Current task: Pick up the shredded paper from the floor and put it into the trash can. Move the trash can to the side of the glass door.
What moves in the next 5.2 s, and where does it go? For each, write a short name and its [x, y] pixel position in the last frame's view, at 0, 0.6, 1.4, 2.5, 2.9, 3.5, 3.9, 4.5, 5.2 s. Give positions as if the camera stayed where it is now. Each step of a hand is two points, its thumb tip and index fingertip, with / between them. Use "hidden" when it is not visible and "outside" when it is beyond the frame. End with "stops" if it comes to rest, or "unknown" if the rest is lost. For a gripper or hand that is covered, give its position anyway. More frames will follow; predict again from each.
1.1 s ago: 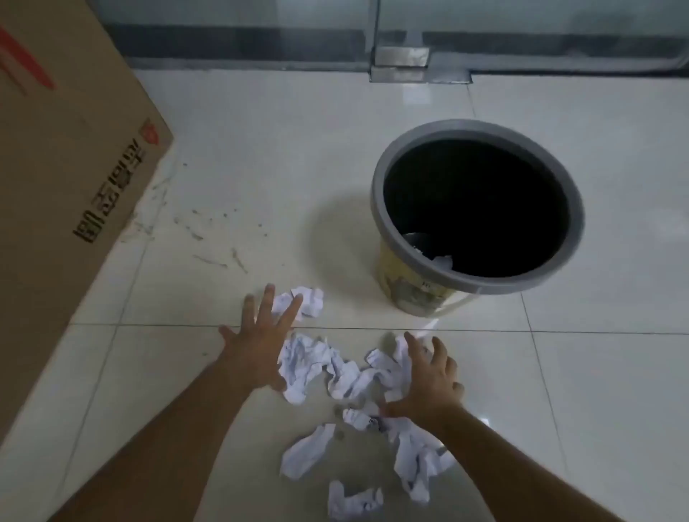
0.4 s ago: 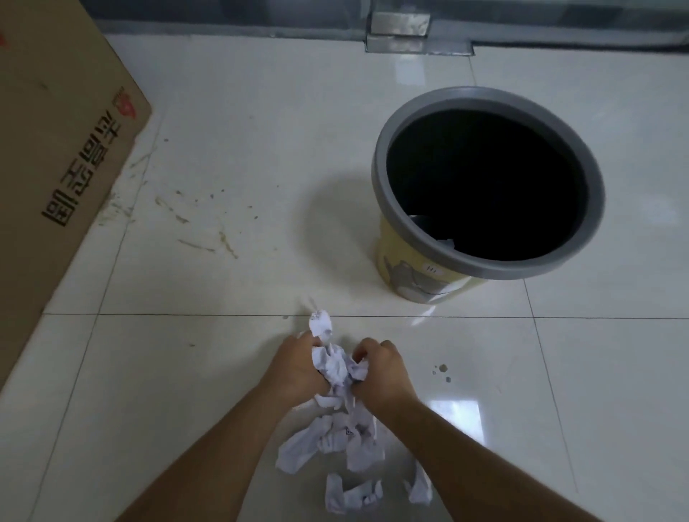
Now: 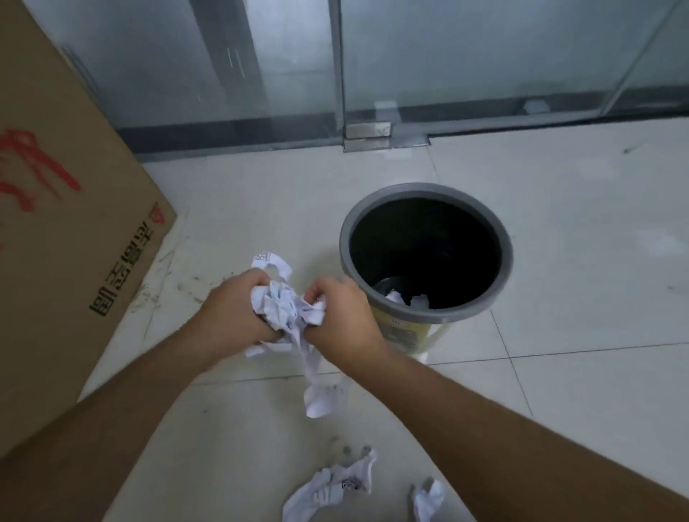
large bunch of white paper scraps: [284, 309] [438, 185] [410, 287] [410, 287] [410, 287] [410, 287] [410, 287] [410, 287] hidden
small bunch of white paper scraps: [350, 490] [350, 490] [350, 490] outside [353, 398] [417, 181] [443, 174] [388, 275] hidden
left hand: [286, 335]/[271, 307] [441, 220]/[422, 175] [360, 277]/[333, 239] outside/[371, 517] [345, 415]/[343, 410] [406, 213]/[392, 189] [438, 209]/[420, 172] [368, 216]/[333, 193] [346, 255]/[337, 222]
right hand: [304, 319]/[307, 307] [473, 202]/[476, 183] [387, 304]/[397, 247] outside/[393, 518] [356, 408]/[360, 384] [413, 196]/[426, 153] [440, 194]/[457, 144] [500, 232]/[534, 193] [504, 261]/[508, 216]

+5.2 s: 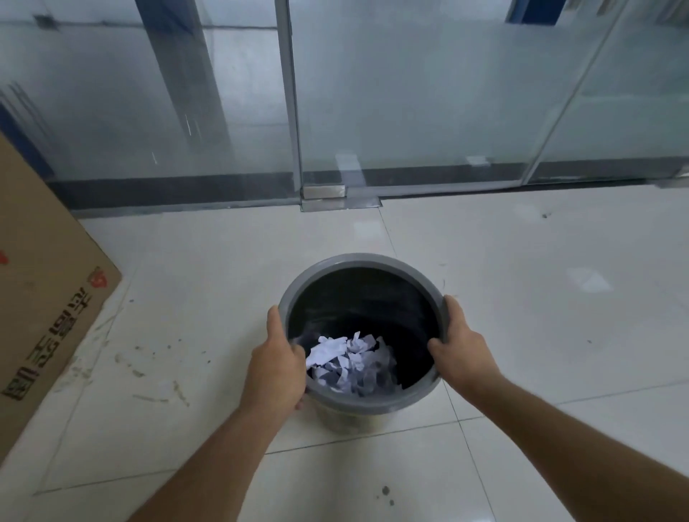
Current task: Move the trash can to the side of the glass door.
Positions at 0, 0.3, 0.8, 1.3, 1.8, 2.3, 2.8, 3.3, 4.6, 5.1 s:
yellow trash can with grey rim: [362, 342] [371, 42] hidden hidden hidden hidden hidden hidden hidden outside
left hand: [291, 340]/[283, 305] [207, 70]/[199, 29] unknown
right hand: [438, 343]/[439, 299] [536, 84]/[519, 44] unknown

